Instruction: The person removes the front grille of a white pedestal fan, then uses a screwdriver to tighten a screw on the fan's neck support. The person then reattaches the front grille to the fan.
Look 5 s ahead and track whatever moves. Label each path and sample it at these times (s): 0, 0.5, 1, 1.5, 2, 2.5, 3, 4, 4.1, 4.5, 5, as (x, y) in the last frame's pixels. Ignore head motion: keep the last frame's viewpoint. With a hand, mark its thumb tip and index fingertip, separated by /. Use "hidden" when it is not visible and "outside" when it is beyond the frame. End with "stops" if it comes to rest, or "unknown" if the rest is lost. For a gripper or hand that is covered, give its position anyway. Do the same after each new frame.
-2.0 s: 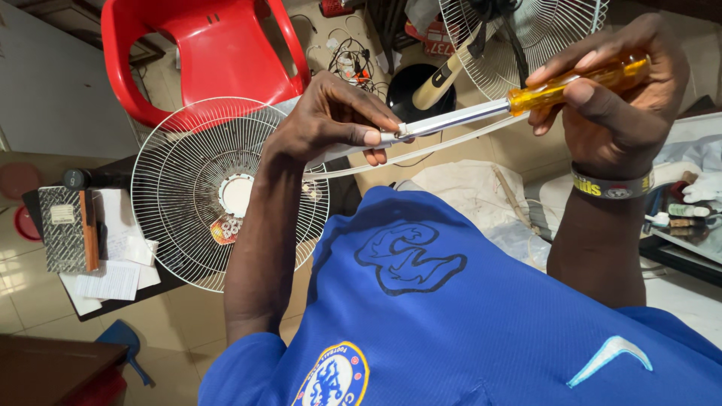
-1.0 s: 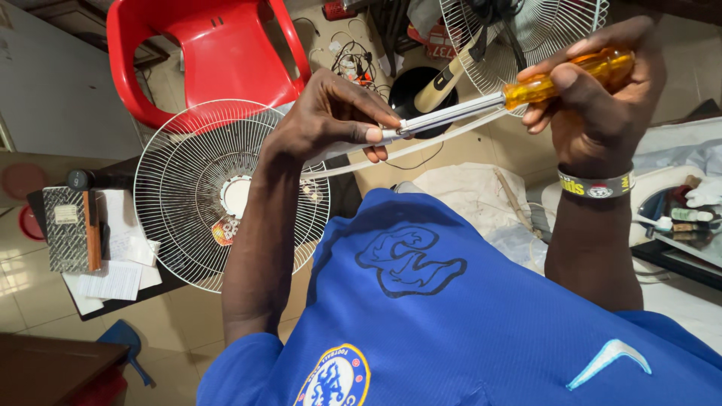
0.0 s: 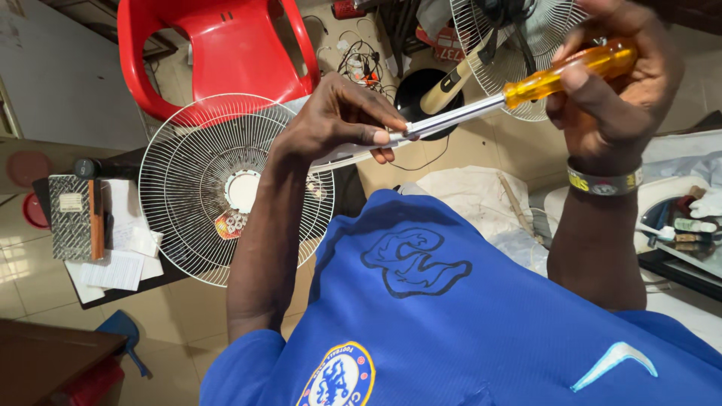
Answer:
orange-handled screwdriver: (522, 91) (515, 90) (515, 81) (516, 81) (513, 74) (515, 68) (512, 71) (510, 63) (510, 67) (507, 65) (504, 62)
white plastic fan guard ring: (434, 126) (432, 124) (429, 121) (428, 119) (428, 116) stops
right hand: (575, 67)/(583, 29) (565, 65)/(571, 56) (559, 46)/(568, 47) (564, 43)/(573, 51) (565, 27)/(566, 23) (555, 37)/(566, 28) (560, 42)/(568, 28) (554, 23)/(562, 21) (548, 24)/(559, 24) (544, 22)/(548, 18) (543, 22)/(556, 4)

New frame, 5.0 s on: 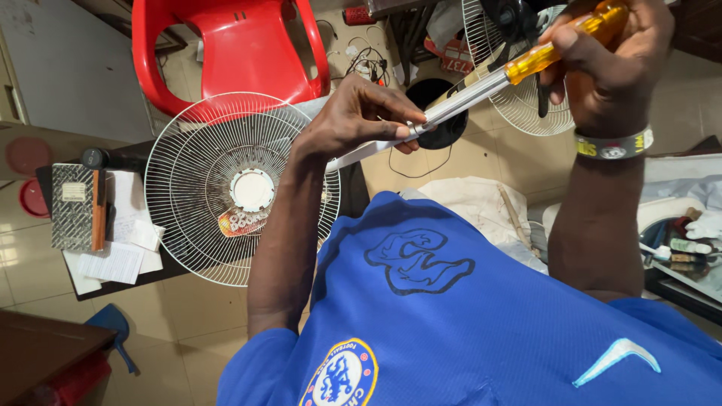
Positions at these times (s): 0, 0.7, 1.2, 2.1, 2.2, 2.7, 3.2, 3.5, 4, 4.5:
right hand: (565, 29)/(578, 12) (570, 31)/(587, 17) (566, 38)/(572, 24) (571, 42)/(567, 28) (570, 50)/(583, 7) (563, 62)/(573, 32) (564, 46)/(573, 32) (566, 38)/(575, 22) (569, 42)/(585, 19) (571, 51)/(577, 17)

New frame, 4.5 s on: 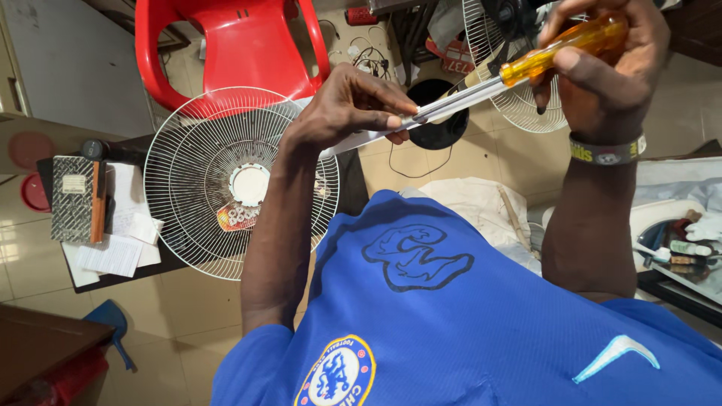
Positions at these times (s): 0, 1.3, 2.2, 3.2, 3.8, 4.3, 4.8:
orange-handled screwdriver: (519, 70) (518, 57) (542, 102) (529, 73) (478, 56) (465, 29) (458, 20)
white plastic fan guard ring: (437, 112) (433, 114) (414, 129) (419, 119) (411, 118) (379, 84) (364, 85)
white wire front fan grille: (244, 183) (244, 183) (244, 183) (244, 183) (244, 183) (255, 176) (228, 179)
left hand: (399, 125)/(412, 106) (387, 115)/(410, 100) (359, 121)/(380, 100) (484, 55)/outside (253, 128)/(247, 122) (230, 259)/(227, 257) (208, 240)/(192, 243)
right hand: (572, 49)/(579, 14) (567, 4)/(571, 16) (548, 53)/(550, 34) (471, 92)/(493, 50) (440, 71)/(458, 59) (426, 43)/(443, 30) (422, 30)/(435, 18)

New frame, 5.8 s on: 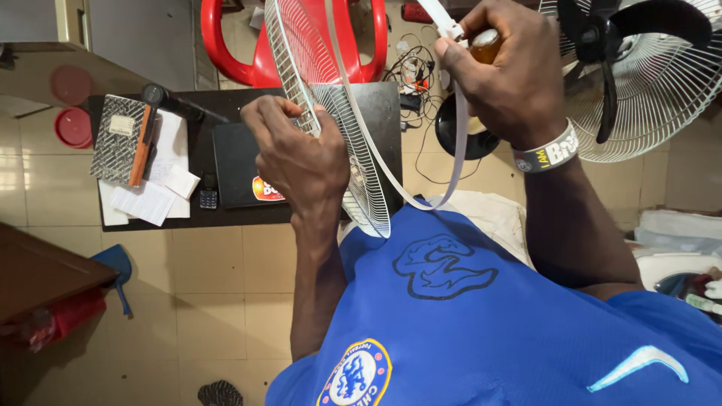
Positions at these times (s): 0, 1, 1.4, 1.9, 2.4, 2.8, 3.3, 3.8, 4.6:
orange-handled screwdriver: (485, 46) (465, 54) (456, 56) (446, 47) (448, 55) (449, 57) (454, 68) (468, 155) (458, 183)
white plastic fan guard ring: (397, 90) (386, 91) (389, 91) (397, 85) (395, 88) (394, 90) (390, 86) (396, 73) (395, 67)
white wire front fan grille: (327, 116) (328, 116) (340, 108) (378, 97) (388, 91) (387, 93) (384, 87) (390, 71) (389, 63)
left hand: (319, 109)/(293, 114) (315, 98)/(289, 109) (339, 83)/(311, 88) (387, 57)/(374, 50) (400, 54)/(386, 44) (394, 47)/(383, 37) (413, 34)/(409, 20) (413, 31)/(411, 22) (412, 8)/outside
right hand: (448, 39)/(460, 44) (425, 51)/(444, 48) (412, 52)/(436, 51) (406, 46)/(429, 45) (404, 53)/(429, 51) (409, 59)/(429, 57) (410, 75)/(428, 59) (428, 151)/(437, 143) (432, 160)/(449, 153)

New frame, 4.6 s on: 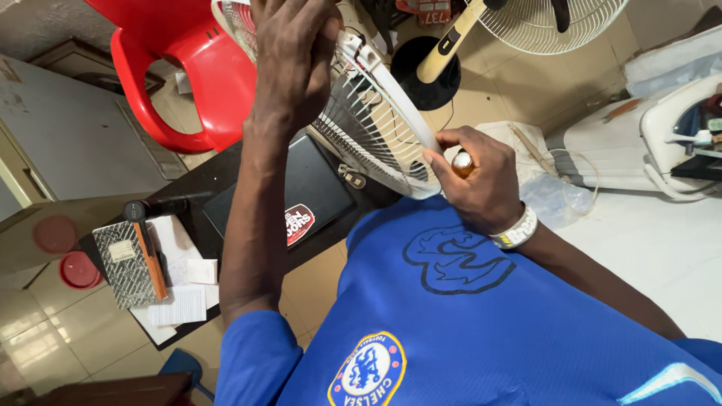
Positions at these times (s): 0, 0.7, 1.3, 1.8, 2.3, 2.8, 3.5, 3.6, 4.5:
orange-handled screwdriver: (463, 165) (465, 159) (461, 162) (462, 162) (510, 140) (531, 78) (468, 104) (465, 105) (464, 115)
white plastic fan guard ring: (344, 92) (339, 92) (338, 86) (336, 82) (333, 80) (331, 80) (337, 84) (338, 85) (343, 85)
white wire front fan grille: (338, 101) (333, 99) (332, 93) (331, 89) (329, 87) (327, 87) (333, 90) (334, 91) (339, 90)
left hand: (329, 30)/(332, 18) (329, 25)/(319, 32) (346, 40)/(335, 34) (350, 41)/(338, 36) (351, 40)/(336, 38) (345, 39)/(331, 30) (352, 40)/(340, 37) (358, 41)/(343, 40) (360, 49)/(359, 27)
right hand: (425, 156)/(438, 141) (431, 141)/(439, 117) (437, 132)/(443, 114) (435, 136)/(443, 119) (503, 88)/(494, 99) (601, 60)/(580, 73) (506, 107)/(487, 98) (502, 111)/(484, 100) (479, 136)/(484, 116)

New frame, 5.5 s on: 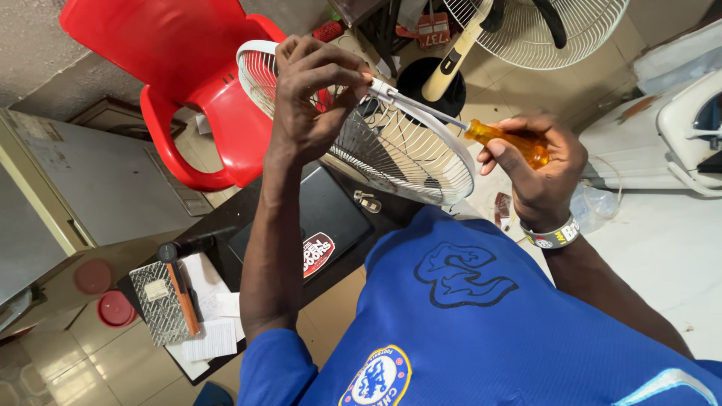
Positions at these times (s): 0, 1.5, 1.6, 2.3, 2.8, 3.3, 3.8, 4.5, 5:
orange-handled screwdriver: (474, 131) (461, 134) (460, 128) (441, 136) (440, 134) (438, 136) (438, 131) (435, 137) (433, 141)
white plastic fan guard ring: (358, 120) (354, 124) (351, 124) (342, 131) stops
white wire front fan grille: (354, 125) (351, 131) (347, 131) (339, 137) stops
left hand: (364, 90)/(367, 86) (358, 96)/(353, 84) (357, 97)/(351, 87) (337, 105)/(334, 91) (337, 103)/(334, 93) (336, 99)/(332, 88) (332, 97)/(331, 91) stops
right hand: (497, 140)/(504, 128) (488, 159)/(500, 134) (492, 144)/(501, 126) (471, 154)/(469, 134) (471, 154)/(481, 128) (472, 160)/(475, 136) (485, 128)/(464, 132) (462, 167)/(476, 132) (473, 145)/(471, 137)

